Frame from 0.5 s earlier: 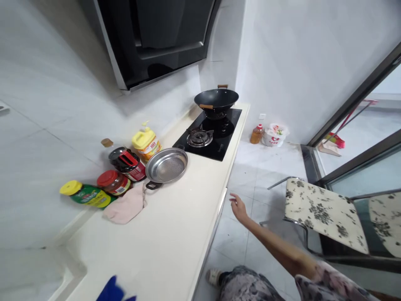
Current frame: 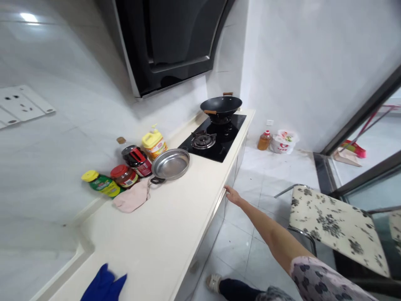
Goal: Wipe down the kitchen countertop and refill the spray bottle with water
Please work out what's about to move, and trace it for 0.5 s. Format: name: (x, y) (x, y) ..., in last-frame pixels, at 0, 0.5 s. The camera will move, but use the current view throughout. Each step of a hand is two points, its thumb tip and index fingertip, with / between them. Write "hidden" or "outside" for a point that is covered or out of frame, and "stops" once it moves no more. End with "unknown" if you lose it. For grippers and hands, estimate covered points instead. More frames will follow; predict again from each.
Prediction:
gray cabinet door with metal edge: (206, 243) (212, 260)
right hand: (219, 190)/(220, 187) (252, 210)/(248, 204)

